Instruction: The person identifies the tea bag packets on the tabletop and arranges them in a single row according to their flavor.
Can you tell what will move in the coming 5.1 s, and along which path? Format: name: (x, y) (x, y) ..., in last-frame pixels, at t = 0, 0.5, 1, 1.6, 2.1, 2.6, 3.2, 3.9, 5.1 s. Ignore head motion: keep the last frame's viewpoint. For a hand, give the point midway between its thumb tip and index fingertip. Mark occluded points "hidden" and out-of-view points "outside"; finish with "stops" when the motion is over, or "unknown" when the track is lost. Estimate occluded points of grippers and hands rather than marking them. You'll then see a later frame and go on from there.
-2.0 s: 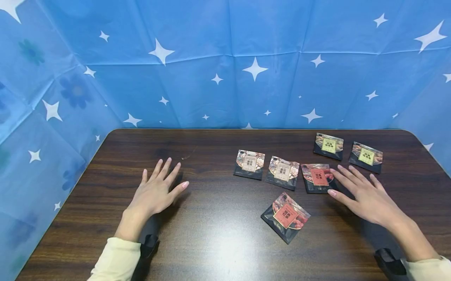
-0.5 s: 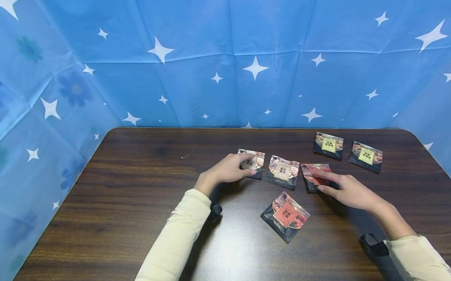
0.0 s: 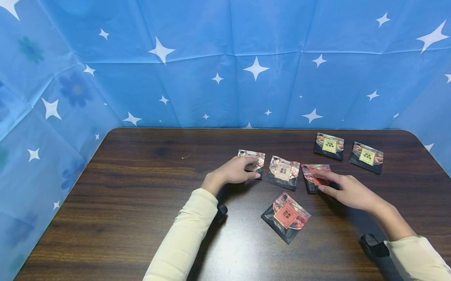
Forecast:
beige-label tea packet: (251, 165) (223, 167) (180, 171) (162, 173) stops
beige-label tea packet: (283, 173) (283, 173) (283, 173) (283, 173) (283, 173) (283, 173) (282, 172) (272, 170) (207, 171)
left hand: (252, 164) (225, 166) (183, 169) (165, 169) stops
right hand: (304, 175) (303, 175) (303, 174) (304, 174) (303, 175) (293, 164) (276, 169) (266, 166) (204, 167)

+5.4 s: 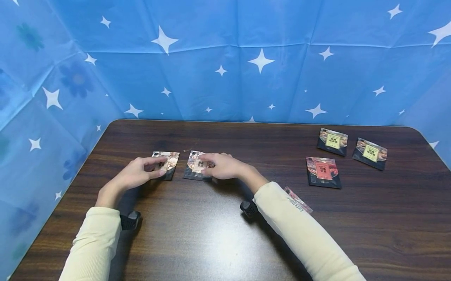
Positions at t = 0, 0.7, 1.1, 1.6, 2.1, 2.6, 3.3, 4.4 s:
red-label tea packet: (297, 202) (297, 202) (297, 202) (297, 202) (297, 202) (297, 202) (297, 202) (287, 205)
right hand: (197, 162) (189, 164) (189, 164) (204, 157) (237, 152) (269, 160) (289, 190) (280, 197)

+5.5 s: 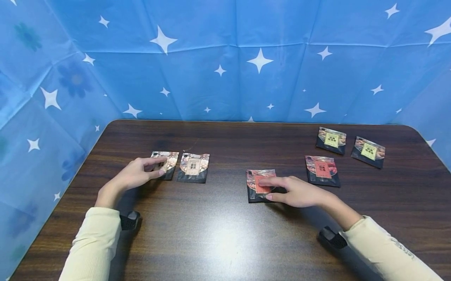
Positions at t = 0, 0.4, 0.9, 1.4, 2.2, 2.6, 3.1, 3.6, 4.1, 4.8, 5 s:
red-label tea packet: (263, 186) (242, 174) (226, 169) stops
red-label tea packet: (323, 171) (323, 171) (323, 171) (323, 171) (323, 171) (323, 171) (322, 170) (311, 170) (283, 170) (260, 172) (258, 172)
right hand: (254, 185) (234, 174) (218, 169) (217, 166) (291, 158) (313, 164) (313, 166) (301, 165) (276, 166) (254, 170) (253, 170)

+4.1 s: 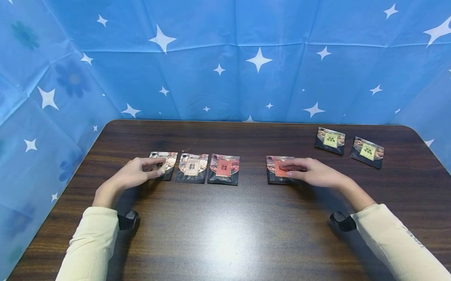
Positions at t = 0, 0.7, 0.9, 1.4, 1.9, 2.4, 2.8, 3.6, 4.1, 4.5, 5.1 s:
red-label tea packet: (282, 170) (259, 172) (257, 172) stops
green-label tea packet: (330, 140) (330, 140) (330, 140) (330, 140) (330, 140) (330, 140) (330, 140) (318, 153) (317, 153) (313, 158) (294, 171)
right hand: (275, 167) (253, 170) (252, 170) (250, 170) (265, 161) (306, 148) (320, 148) (314, 154) (310, 151) (305, 157) (289, 168)

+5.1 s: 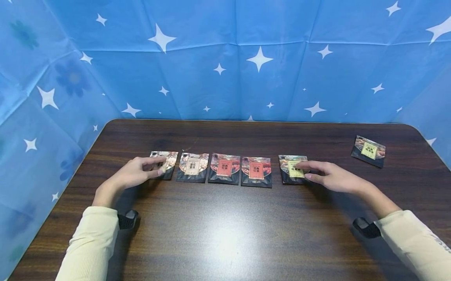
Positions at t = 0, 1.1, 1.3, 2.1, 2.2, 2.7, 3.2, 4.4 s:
green-label tea packet: (369, 151) (369, 151) (369, 151) (369, 151) (368, 151) (368, 151) (368, 151) (356, 163)
right hand: (289, 168) (288, 169) (298, 164) (358, 146) (358, 145) (354, 146) (354, 148) (340, 157)

